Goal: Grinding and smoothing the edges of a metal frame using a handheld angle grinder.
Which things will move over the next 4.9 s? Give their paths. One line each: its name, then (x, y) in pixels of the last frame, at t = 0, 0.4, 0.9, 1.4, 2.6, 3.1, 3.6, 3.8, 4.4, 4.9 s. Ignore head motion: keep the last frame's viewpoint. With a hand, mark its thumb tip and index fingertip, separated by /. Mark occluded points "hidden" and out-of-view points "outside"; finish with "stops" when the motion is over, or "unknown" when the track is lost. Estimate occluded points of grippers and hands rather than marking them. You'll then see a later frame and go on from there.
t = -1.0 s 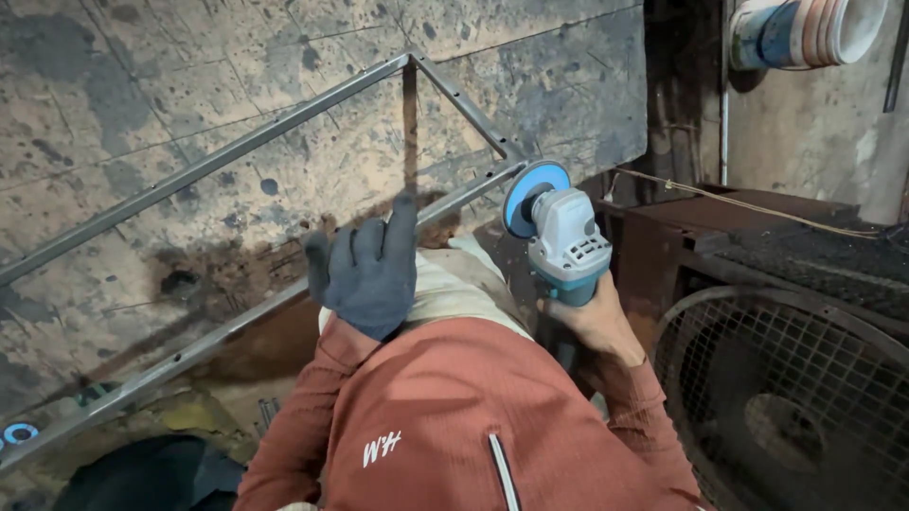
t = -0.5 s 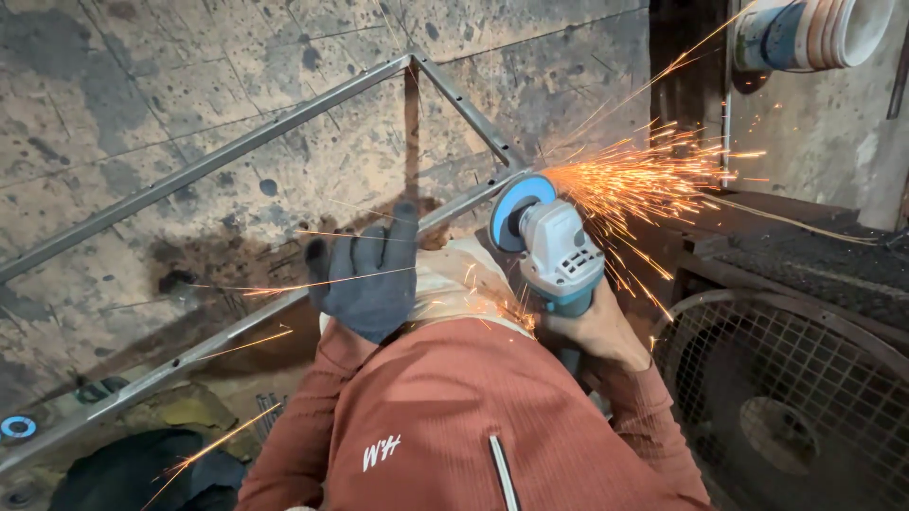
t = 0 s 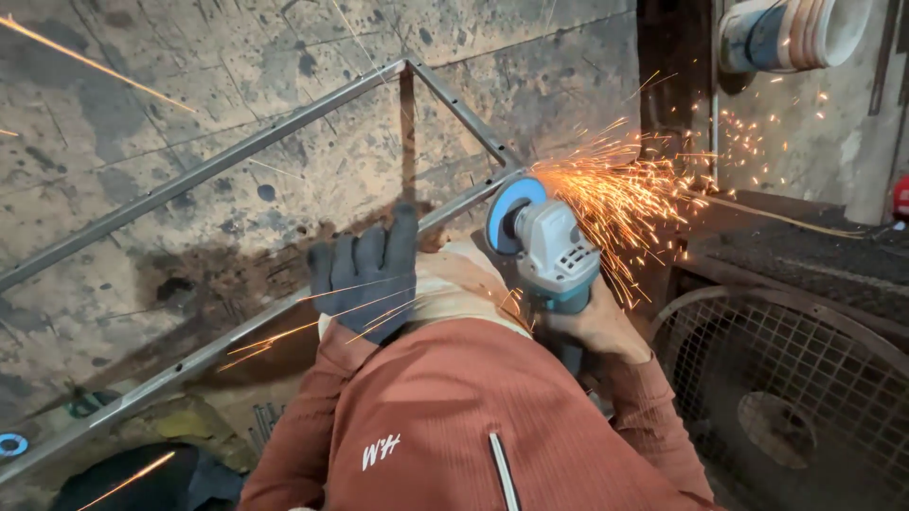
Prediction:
left hand: (391, 227)/(401, 202) (392, 227)/(402, 203) (390, 220)/(409, 197) (399, 231)/(413, 204) (400, 230)/(411, 203) (399, 234)/(411, 205) (399, 232)/(409, 205) (401, 246)/(409, 207) (392, 243)/(405, 208) (402, 238)/(406, 207)

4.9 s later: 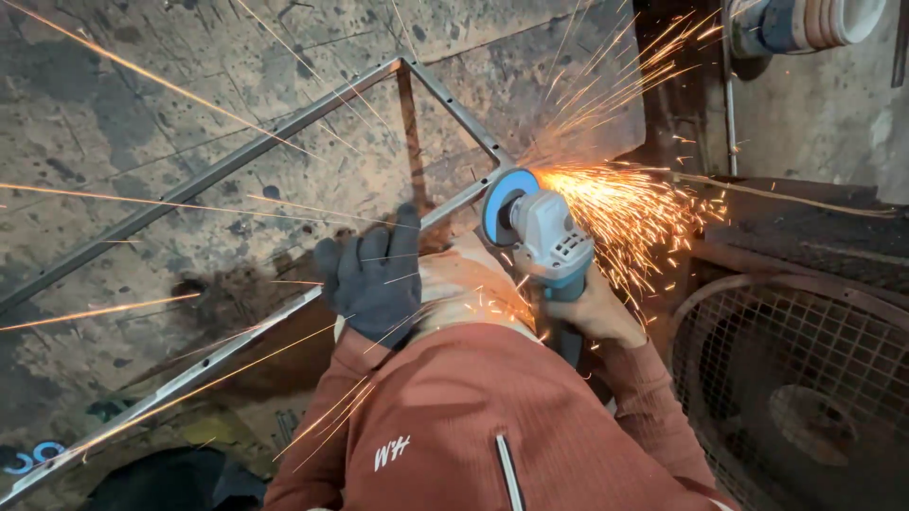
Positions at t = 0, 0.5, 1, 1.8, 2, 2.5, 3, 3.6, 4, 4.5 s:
rectangular metal tube frame: (298, 304) (298, 300) (299, 298) (302, 297) (303, 293) stops
left hand: (404, 237)/(406, 206) (397, 237)/(406, 207) (399, 235)/(410, 205) (401, 230)/(413, 205) (406, 232)/(416, 205) (405, 234)/(414, 205) (400, 227)/(412, 204) (405, 222)/(413, 199) (396, 211)/(410, 192) (410, 211)/(417, 195)

